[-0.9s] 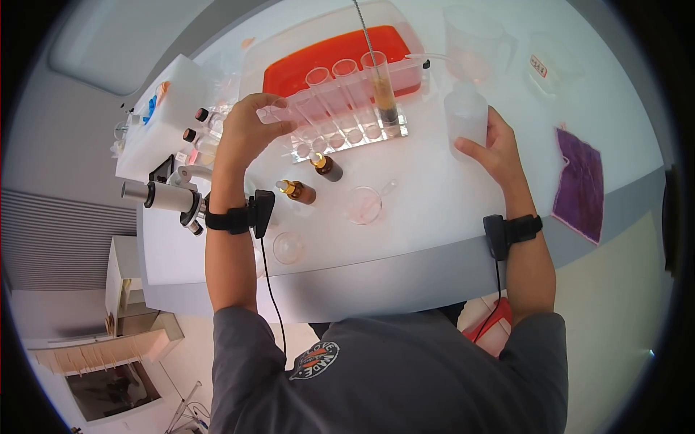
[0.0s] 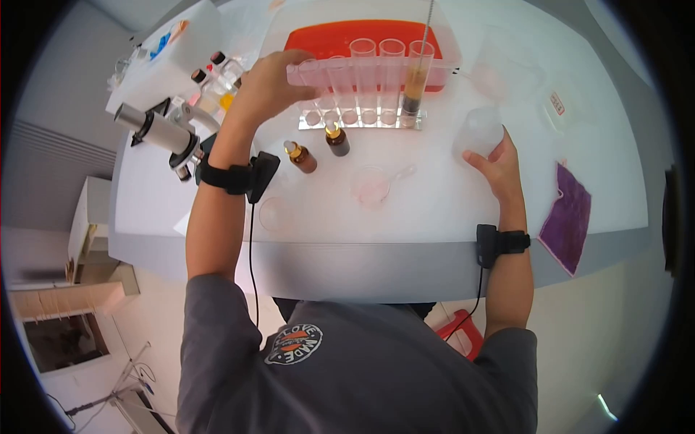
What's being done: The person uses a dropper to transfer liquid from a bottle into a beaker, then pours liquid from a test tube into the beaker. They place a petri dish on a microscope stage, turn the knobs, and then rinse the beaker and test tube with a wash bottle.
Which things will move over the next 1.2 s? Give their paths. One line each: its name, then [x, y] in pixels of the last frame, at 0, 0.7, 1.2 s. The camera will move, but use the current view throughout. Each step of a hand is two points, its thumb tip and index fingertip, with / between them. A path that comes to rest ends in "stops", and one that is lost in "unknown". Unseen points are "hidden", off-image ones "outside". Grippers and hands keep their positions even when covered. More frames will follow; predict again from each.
left hand: [310, 89]/[304, 59] [294, 223]/[286, 220] [320, 264]/[319, 260]

